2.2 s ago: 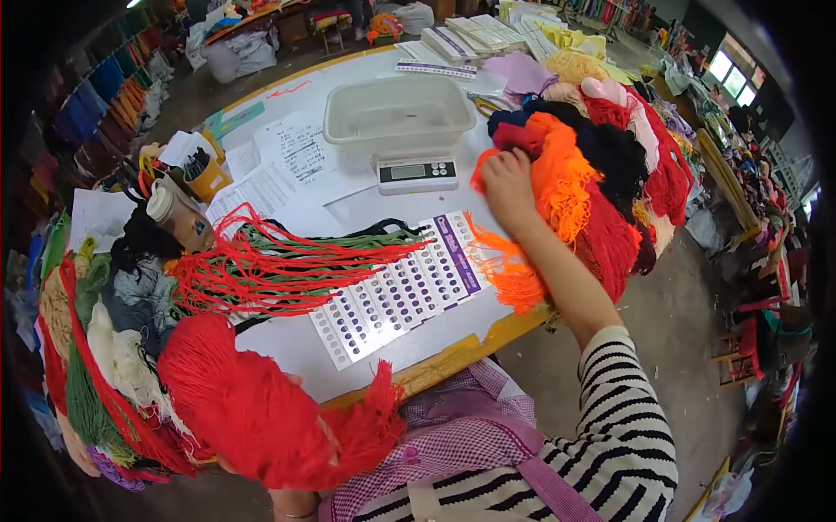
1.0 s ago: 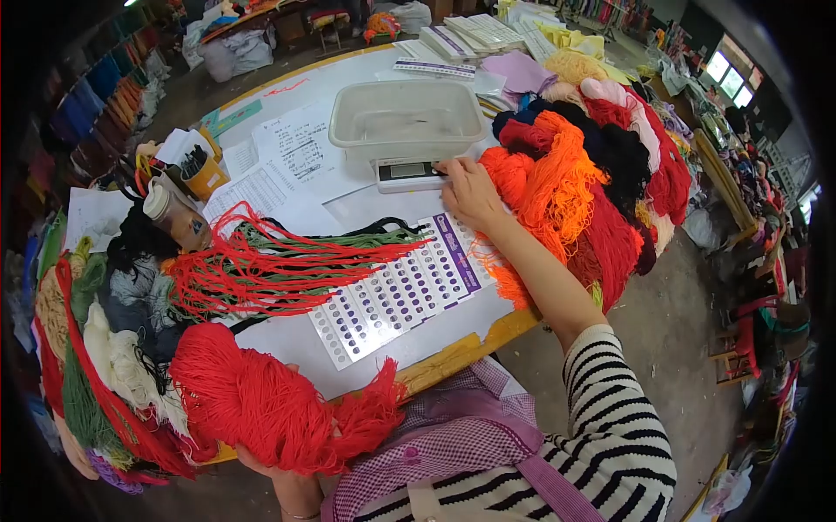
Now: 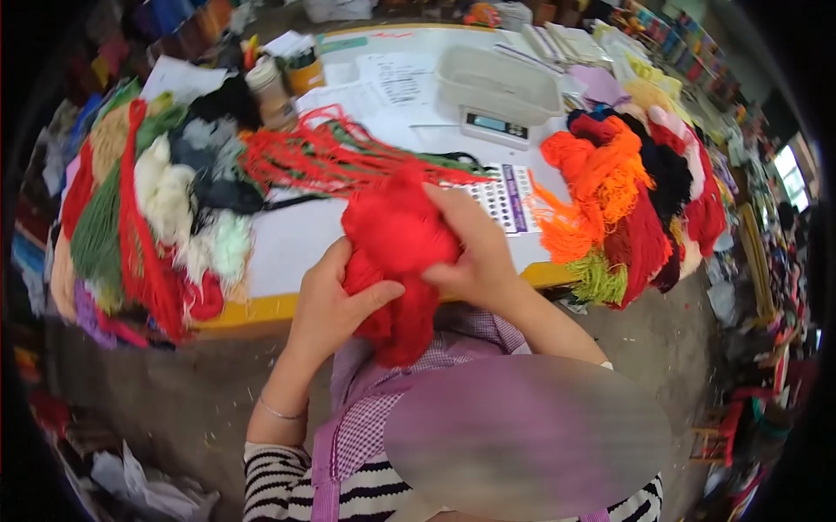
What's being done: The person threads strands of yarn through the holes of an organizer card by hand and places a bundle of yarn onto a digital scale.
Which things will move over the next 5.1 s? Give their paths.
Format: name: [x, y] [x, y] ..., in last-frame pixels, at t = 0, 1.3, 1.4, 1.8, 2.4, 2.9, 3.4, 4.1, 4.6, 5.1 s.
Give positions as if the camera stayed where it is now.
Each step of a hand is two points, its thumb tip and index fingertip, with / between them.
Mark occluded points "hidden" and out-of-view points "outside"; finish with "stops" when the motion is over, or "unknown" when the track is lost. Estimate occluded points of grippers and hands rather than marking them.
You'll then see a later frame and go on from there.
large red yarn skein: [398, 248] [347, 241] [339, 238] [343, 254] [337, 246] [292, 246] [284, 262] [349, 261] [245, 315] [282, 338]
left hand: [396, 285]/[370, 244] [320, 247]/[322, 206] [308, 234]/[311, 193] [355, 278]/[341, 199] [335, 282]/[327, 211] [251, 261]/[261, 241] [253, 268]/[248, 235] [256, 347]/[245, 319] [72, 249]/[117, 185] [115, 321]/[155, 275]
right hand: [425, 263]/[418, 197] [392, 217]/[380, 197] [379, 228]/[370, 204] [368, 234]/[353, 198] [374, 223]/[341, 186] [372, 264]/[347, 212] [360, 313]/[316, 288] [357, 184]/[308, 234] [394, 328]/[372, 300] [402, 287]/[401, 261]

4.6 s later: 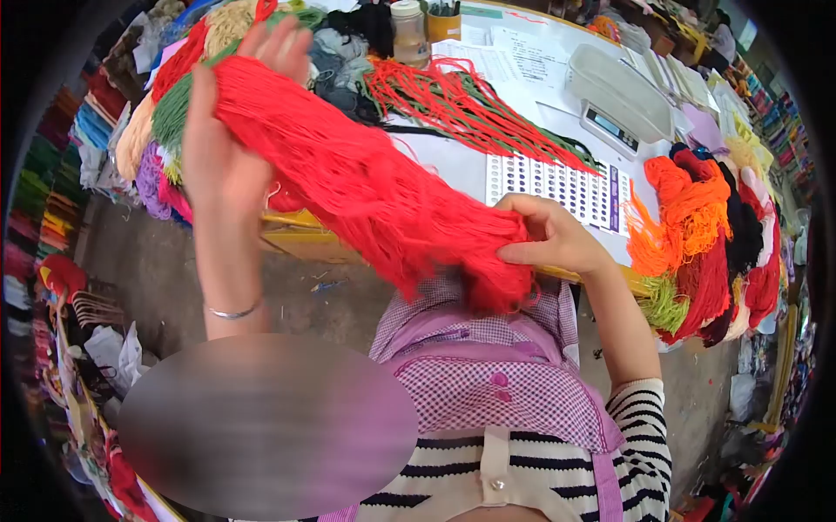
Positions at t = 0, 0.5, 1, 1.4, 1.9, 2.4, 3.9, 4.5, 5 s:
large red yarn skein: [372, 189] [393, 231] [424, 180] [478, 164] [510, 142] [508, 152] [473, 177] [404, 201] [330, 267]
small bunch of red yarn strands: hidden hidden hidden hidden hidden hidden [544, 176] [576, 157] [643, 216]
left hand: [195, 63]/[270, 29] [202, 161]/[265, 136] [488, 206]/[488, 106] [462, 129]/[524, 128] [537, 109]/[553, 107] [534, 128]/[546, 118] [495, 135]/[517, 128] [331, 106]/[321, 132] [178, 229]/[176, 247]
right hand: [504, 261]/[489, 229] [521, 227]/[529, 201] [436, 234]/[417, 212] [493, 167]/[466, 186] [569, 122]/[561, 125] [560, 135]/[553, 131] [522, 151]/[506, 147] [612, 164]/[604, 168] [741, 197]/[738, 205]

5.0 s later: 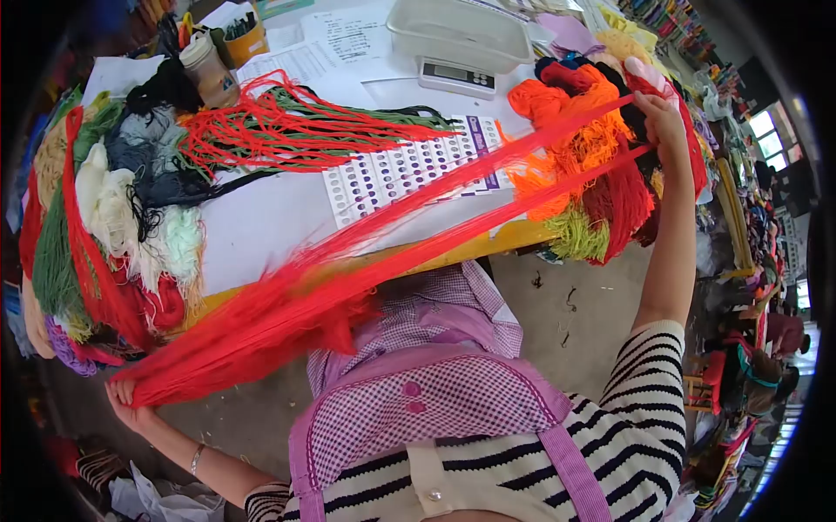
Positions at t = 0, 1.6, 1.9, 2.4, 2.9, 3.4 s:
large red yarn skein: [242, 339] hidden [205, 286] [301, 207] [298, 215] [275, 232]
small bunch of red yarn strands: [522, 157] hidden [444, 13] [460, 17] stops

